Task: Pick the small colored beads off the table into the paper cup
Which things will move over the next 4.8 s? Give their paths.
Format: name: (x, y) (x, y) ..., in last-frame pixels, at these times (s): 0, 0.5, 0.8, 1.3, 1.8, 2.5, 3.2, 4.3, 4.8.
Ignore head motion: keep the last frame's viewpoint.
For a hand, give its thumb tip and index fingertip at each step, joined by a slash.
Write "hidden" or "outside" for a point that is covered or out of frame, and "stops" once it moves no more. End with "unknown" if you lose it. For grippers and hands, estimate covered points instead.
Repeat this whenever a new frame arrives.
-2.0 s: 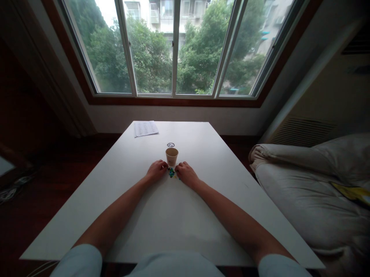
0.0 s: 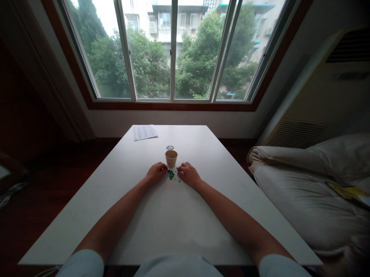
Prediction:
small colored bead: hidden (177, 169) (175, 166) (173, 152) hidden hidden hidden hidden hidden
small colored bead: hidden hidden hidden hidden hidden (175, 172) (176, 167) (174, 157) hidden
right hand: (180, 172)/(178, 172) (179, 172)/(177, 174) (177, 168)/(175, 169) (175, 152)/(173, 152) (177, 149)/(176, 150) (177, 175)/(175, 174) (178, 169)/(178, 169) (177, 153)/(175, 152) (191, 156)/(189, 156)

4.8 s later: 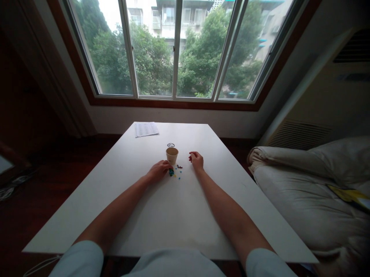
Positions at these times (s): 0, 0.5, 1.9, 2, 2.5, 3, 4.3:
left hand: (167, 170)/(174, 170) (169, 170)/(174, 170) (164, 167)/(167, 169) (165, 168)/(168, 168) (164, 169)/(169, 169) (164, 166)/(166, 168) (167, 169)/(172, 168)
right hand: (191, 154)/(189, 154) (182, 159)/(179, 159) stops

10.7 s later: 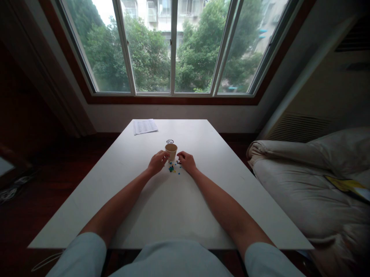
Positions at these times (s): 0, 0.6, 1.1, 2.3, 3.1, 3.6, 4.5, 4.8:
small green bead: (169, 155) (171, 144) hidden hidden hidden hidden hidden hidden
small green bead: hidden hidden hidden hidden hidden (165, 164) (165, 157) (166, 148)
left hand: (167, 158)/(170, 157) (170, 145)/(171, 143) (163, 149)/(165, 148) (165, 163)/(165, 163) (163, 165)/(166, 164) (163, 166)/(165, 166) (165, 157)/(166, 158) (166, 150)/(166, 150)
right hand: (181, 156)/(178, 156) (180, 156)/(177, 156) (175, 162)/(173, 163) (172, 170)/(170, 169) (171, 169)/(169, 169) (173, 166)/(171, 166) (171, 170)/(169, 169) (171, 169)/(169, 168)

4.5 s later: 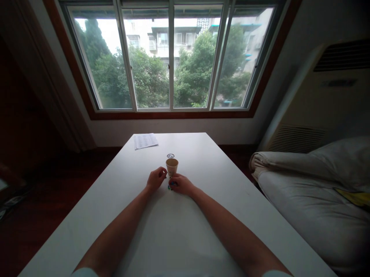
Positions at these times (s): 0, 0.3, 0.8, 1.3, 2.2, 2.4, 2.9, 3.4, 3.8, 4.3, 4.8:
small green bead: (166, 173) (167, 164) (166, 163) hidden hidden hidden hidden hidden hidden hidden hidden
small green bead: (169, 182) (170, 182) (172, 176) (175, 168) (172, 165) hidden hidden hidden hidden hidden hidden
small green bead: hidden hidden hidden hidden hidden hidden hidden (170, 182) (171, 181) (174, 175) (178, 174)
left hand: (166, 173)/(166, 173) (166, 165)/(167, 165) (166, 165)/(167, 163) (166, 169)/(167, 163) (163, 173)/(162, 176) (164, 176)/(163, 178) (164, 182)/(165, 183) (160, 184)/(159, 185) (161, 186)/(159, 187) (166, 186)/(168, 186) (168, 188)/(169, 189)
right hand: (172, 187)/(170, 185) (172, 186)/(170, 185) (174, 176)/(173, 177) (177, 169)/(177, 169) (176, 166)/(173, 166) (176, 183)/(173, 183) (174, 185)/(171, 183) (172, 185)/(169, 182) (173, 185)/(170, 184) (176, 178)/(174, 178) (181, 176)/(180, 175)

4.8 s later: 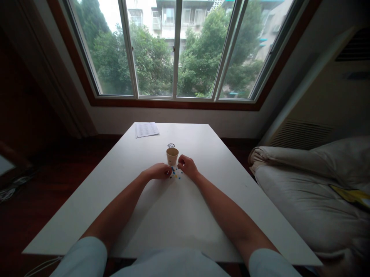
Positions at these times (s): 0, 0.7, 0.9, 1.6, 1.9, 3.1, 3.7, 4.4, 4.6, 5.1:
small green bead: (169, 175) (167, 155) (167, 155) (169, 151) hidden hidden hidden hidden hidden hidden
left hand: (168, 176)/(169, 177) (166, 155)/(168, 157) (164, 156)/(168, 158) (167, 156)/(169, 148) (169, 154)/(170, 148) (163, 153)/(165, 149) (170, 170)/(170, 171) stops
right hand: (181, 165)/(180, 164) (184, 162)/(181, 162) (183, 163)/(179, 162) (182, 162)/(179, 162) (182, 162)/(179, 162) (178, 154)/(175, 148) (178, 175)/(178, 174) stops

